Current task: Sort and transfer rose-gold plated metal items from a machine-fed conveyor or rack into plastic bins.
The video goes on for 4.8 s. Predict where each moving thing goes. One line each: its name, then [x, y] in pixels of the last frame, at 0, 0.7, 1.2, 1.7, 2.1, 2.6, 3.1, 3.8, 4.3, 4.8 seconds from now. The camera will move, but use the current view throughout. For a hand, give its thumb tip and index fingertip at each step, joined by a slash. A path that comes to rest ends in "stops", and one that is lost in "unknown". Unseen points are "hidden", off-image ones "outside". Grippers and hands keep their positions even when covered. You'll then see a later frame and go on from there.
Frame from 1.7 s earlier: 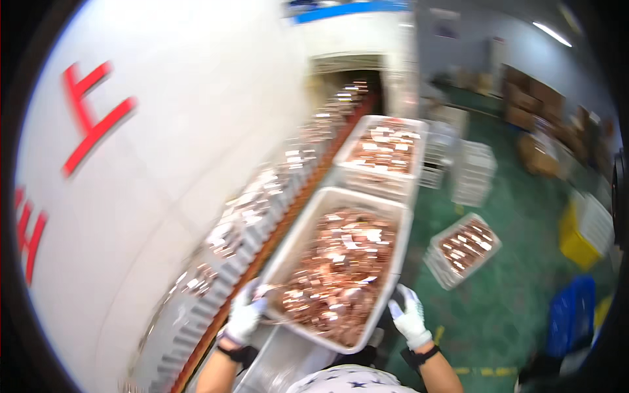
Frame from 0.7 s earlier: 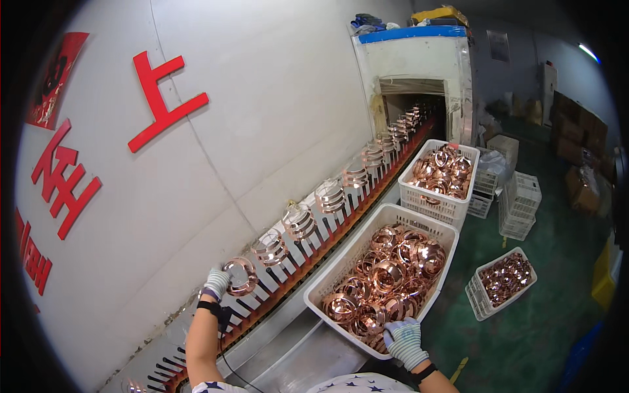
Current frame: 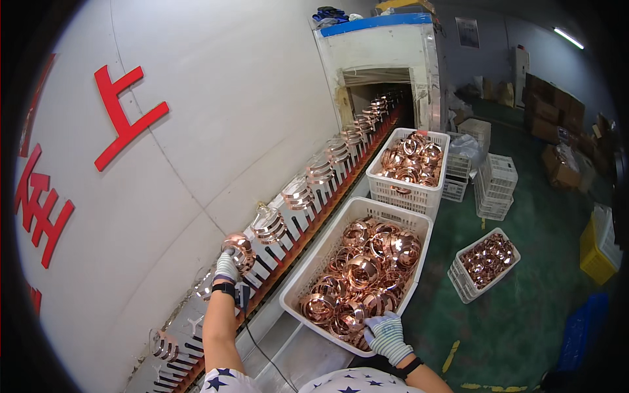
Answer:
stack of rose-gold rings: [238, 253] [251, 225] [248, 251] [260, 204] [273, 227] [353, 230] hidden hidden hidden hidden
left hand: [232, 246]/[239, 248] [246, 223]/[246, 222] [234, 247]/[229, 237] [246, 209]/[244, 210] [259, 226]/[257, 220] [362, 233]/[366, 225] [421, 292]/[429, 282] [297, 334]/[299, 320] [287, 379]/[284, 365] [193, 352]/[196, 347]
right hand: [366, 331]/[367, 324] [361, 330]/[363, 323] [363, 329]/[364, 322] [349, 331]/[350, 323] [361, 328]/[363, 321] [365, 334]/[369, 329] [345, 350]/[352, 341] [317, 371]/[311, 363] [314, 386]/[325, 380] [321, 379]/[330, 372]

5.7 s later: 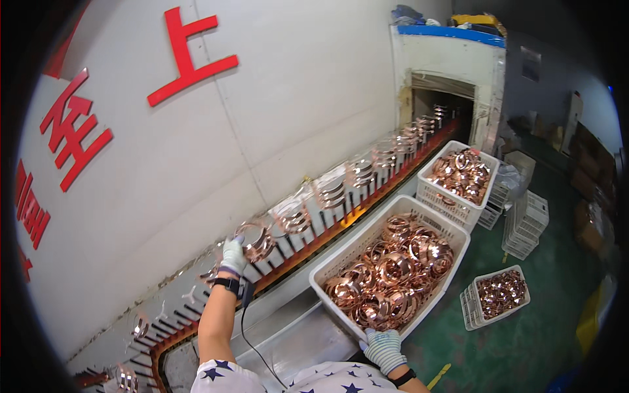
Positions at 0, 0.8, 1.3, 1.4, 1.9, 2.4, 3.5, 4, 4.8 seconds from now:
stack of rose-gold rings: [254, 242] [300, 195] [319, 199] [358, 179] [331, 183] [378, 167] [395, 174] [383, 155] [403, 155]
left hand: [233, 236]/[234, 235] [289, 201]/[288, 198] [283, 206]/[277, 194] [315, 188]/[311, 175] [309, 183]/[306, 185] [340, 175]/[337, 162] [364, 177]/[365, 164] [362, 159]/[358, 161] [375, 149]/[375, 142]
right hand: [357, 344]/[367, 339] [384, 328]/[392, 321] [389, 322]/[396, 318] [396, 320]/[403, 315] [387, 324]/[394, 317] [395, 322]/[401, 318] [393, 323]/[399, 317] [391, 324]/[394, 318] [395, 321]/[399, 317]

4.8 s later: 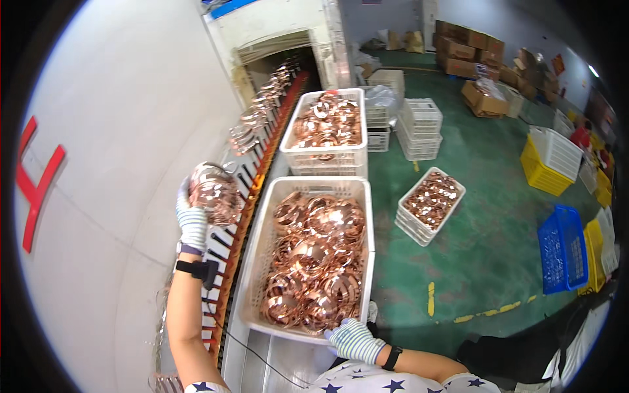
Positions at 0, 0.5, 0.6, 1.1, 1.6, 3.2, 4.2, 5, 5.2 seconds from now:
stack of rose-gold rings: [214, 195] [301, 271] stops
left hand: [192, 193]/[188, 183] [271, 282]/[255, 258] [270, 298]/[255, 274] [265, 302]/[254, 288] [270, 303]/[261, 290] [254, 203]/[261, 196] [308, 196]/[314, 196] [176, 285]/[184, 279] [166, 301]/[170, 292]
right hand: [330, 345]/[332, 337] [329, 345]/[331, 334] [328, 345]/[330, 334] [327, 346]/[329, 337] [325, 345]/[328, 335] [315, 344]/[317, 340] [309, 334]/[313, 331] [319, 339]/[321, 338] [325, 343]/[328, 339]

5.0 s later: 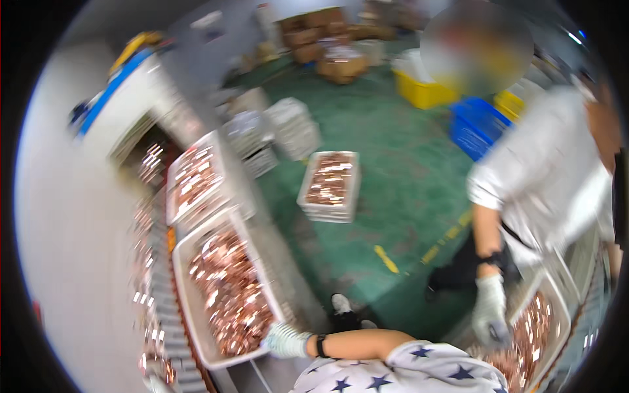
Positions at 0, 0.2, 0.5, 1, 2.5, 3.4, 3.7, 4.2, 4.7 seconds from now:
stack of rose-gold rings: hidden [144, 359] [159, 353] [153, 340] [145, 308] [176, 295] [191, 293] stops
left hand: [148, 347]/[153, 342] [146, 361]/[147, 354] [163, 355]/[156, 350] [151, 348]/[154, 346] [142, 312]/[146, 312] [180, 298]/[177, 296] [211, 318]/[199, 314] [229, 348]/[222, 344] [230, 348]/[225, 343]

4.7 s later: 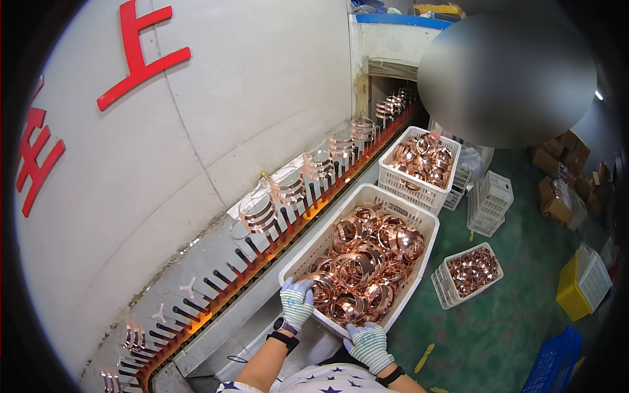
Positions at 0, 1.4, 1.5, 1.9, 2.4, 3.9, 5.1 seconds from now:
stack of rose-gold rings: [258, 213] [231, 235] [242, 220] [252, 198] [263, 211] [347, 301] hidden
stack of rose-gold rings: hidden hidden hidden hidden hidden [288, 193] [257, 210]
left hand: [309, 291]/[312, 284] [220, 224]/[209, 212] [230, 214]/[219, 195] [235, 201]/[237, 199] [247, 206]/[239, 189] [341, 304]/[341, 282] [244, 199]/[250, 207]
right hand: [345, 340]/[350, 328] [348, 340]/[353, 331] [346, 339]/[352, 332] [340, 343]/[346, 337] [347, 341]/[354, 335] [363, 345]/[363, 338] [347, 329]/[352, 325]

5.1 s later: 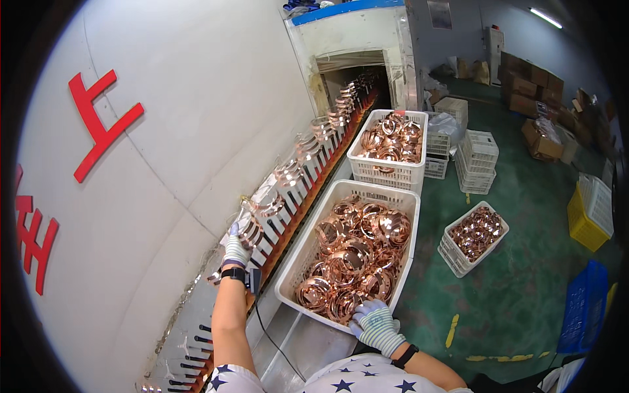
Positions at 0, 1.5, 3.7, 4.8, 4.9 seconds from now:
stack of rose-gold rings: [247, 232] [270, 215] [270, 232] [247, 241] [242, 227]
left hand: [234, 224]/[242, 230] [255, 209]/[249, 195] [230, 248]/[226, 249] [237, 231]/[232, 224] [227, 214]/[238, 207]

